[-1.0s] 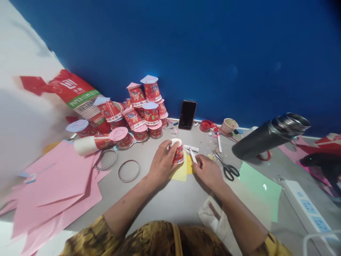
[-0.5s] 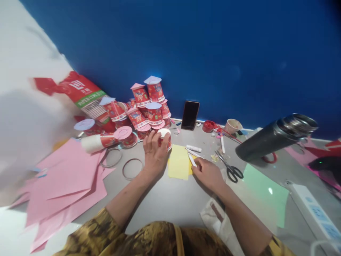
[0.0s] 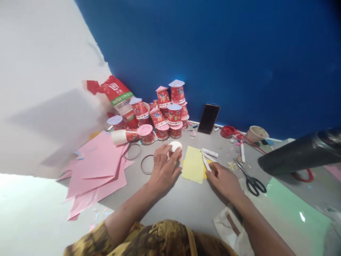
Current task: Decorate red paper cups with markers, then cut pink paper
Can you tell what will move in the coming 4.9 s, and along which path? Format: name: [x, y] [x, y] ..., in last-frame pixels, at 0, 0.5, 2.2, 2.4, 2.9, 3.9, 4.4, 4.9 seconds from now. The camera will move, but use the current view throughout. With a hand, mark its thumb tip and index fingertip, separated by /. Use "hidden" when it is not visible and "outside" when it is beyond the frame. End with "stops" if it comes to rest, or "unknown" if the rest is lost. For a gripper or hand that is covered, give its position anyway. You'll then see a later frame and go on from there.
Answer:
thin white marker with pink end: [206, 164] [207, 164] [219, 151] [223, 151] [218, 153] [221, 150] [224, 150] [226, 149]
pink paper sheet: [96, 189] [96, 182] [201, 200] [193, 203] [196, 199] [194, 193] [199, 197] [185, 181]
left hand: [175, 165]/[177, 150] [105, 183]/[102, 188] [183, 168]/[177, 174] [179, 168]/[177, 170] [194, 217]/[205, 191] [199, 216]/[205, 190] [198, 231]/[209, 217] [169, 171]/[166, 174]
right hand: [209, 172]/[208, 172] [210, 172]/[209, 172] [225, 157]/[220, 155] [222, 157]/[221, 156] [218, 160]/[219, 158] [222, 154]/[224, 154] [223, 151]/[224, 154] [225, 152]/[224, 155]

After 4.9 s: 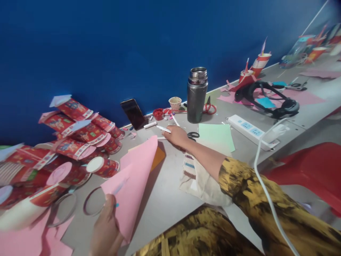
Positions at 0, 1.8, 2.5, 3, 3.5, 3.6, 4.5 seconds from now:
thin white marker with pink end: [164, 129] [161, 137] stops
pink paper sheet: [133, 185] [137, 177] [139, 178] [139, 178] [139, 177] stops
pink and blue tape scrap: [117, 204] [139, 208] [143, 210] [139, 220] [134, 229] [134, 229] [160, 194]
left hand: [117, 191]/[120, 194] [141, 187]/[140, 192] [147, 184]/[134, 194] [145, 184]/[135, 193] [147, 184]/[136, 194] [146, 184]/[136, 193] [145, 182]/[132, 194]
right hand: [163, 132]/[166, 134] [153, 187]/[156, 187] [153, 216]/[153, 233] [146, 242]/outside [141, 251]/outside [142, 250]/outside [164, 195]/[180, 191]

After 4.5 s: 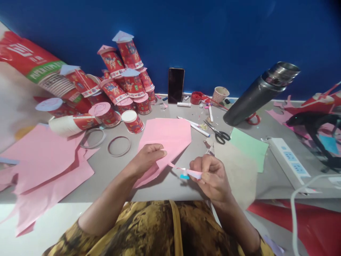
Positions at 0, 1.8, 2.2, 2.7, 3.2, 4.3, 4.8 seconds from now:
pink paper sheet: [164, 144] [163, 154] [163, 157] [165, 160] [166, 153] [164, 164] [165, 153]
left hand: [169, 153]/[155, 157] [187, 194]/[182, 187] [177, 187]/[179, 187] [176, 167]/[179, 147] [181, 194]/[192, 163] [180, 194]/[190, 181] [162, 158]/[170, 149]
right hand: [199, 178]/[206, 180] [244, 225]/[261, 247] [198, 154]/[201, 160] [194, 133]/[196, 133] [194, 125]/[199, 125] [195, 126]/[198, 124] [194, 125]/[195, 127]

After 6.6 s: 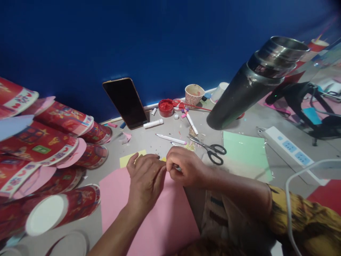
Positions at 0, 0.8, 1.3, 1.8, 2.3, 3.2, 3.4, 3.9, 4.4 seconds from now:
pink paper sheet: [150, 212] [153, 203] [156, 214] [154, 212] [153, 217] [153, 214] [153, 213] stops
left hand: [162, 165]/[167, 169] [171, 175]/[173, 162] [179, 178]/[175, 155] [119, 178]/[130, 169] [110, 196]/[108, 207] [113, 172]/[112, 177] [116, 169]/[116, 168] [120, 169]/[120, 171] [113, 167]/[112, 177]
right hand: [173, 168]/[171, 173] [173, 146]/[172, 151] [183, 146]/[179, 142] [168, 182]/[164, 179] stops

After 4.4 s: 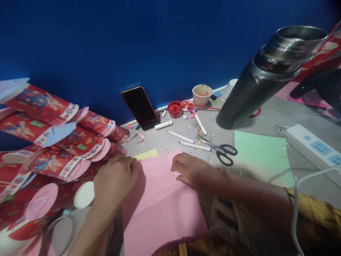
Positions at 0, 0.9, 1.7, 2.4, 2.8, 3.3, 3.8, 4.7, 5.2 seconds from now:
pink paper sheet: [162, 203] [159, 190] [161, 191] [162, 197] [165, 203] [167, 201] stops
left hand: [131, 162]/[131, 171] [130, 162]/[131, 171] [133, 161]/[136, 167] [135, 169]/[143, 163] [170, 189]/[162, 167] [170, 194]/[169, 174] [186, 205]/[171, 176] [152, 220]/[150, 204] [145, 205]/[146, 191]
right hand: [177, 178]/[173, 175] [178, 179]/[170, 173] [176, 179]/[171, 174] [177, 177]/[172, 172] [166, 205]/[162, 175] [175, 191]/[167, 163] [177, 189]/[164, 167] [177, 189]/[164, 179] [175, 192]/[162, 180]

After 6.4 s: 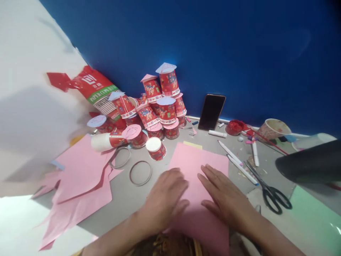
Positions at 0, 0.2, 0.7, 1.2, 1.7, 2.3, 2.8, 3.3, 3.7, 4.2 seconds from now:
thin gray ring: [141, 173] [141, 173] [160, 180] [210, 157] [214, 162] [211, 163] stops
left hand: [182, 195]/[186, 183] [146, 179]/[138, 164] [162, 182]/[154, 158] [212, 163]/[206, 142] [212, 169]/[215, 151] [212, 172]/[212, 157] [211, 172]/[210, 153] [208, 174]/[203, 149] [207, 173]/[204, 149] [209, 171]/[203, 146]
right hand: [206, 196]/[199, 175] [204, 196]/[198, 175] [199, 201]/[197, 173] [197, 198]/[200, 179] [215, 195]/[220, 184] [201, 211]/[206, 204] [200, 224]/[204, 213] [201, 221]/[208, 218] [203, 217]/[207, 219] unknown

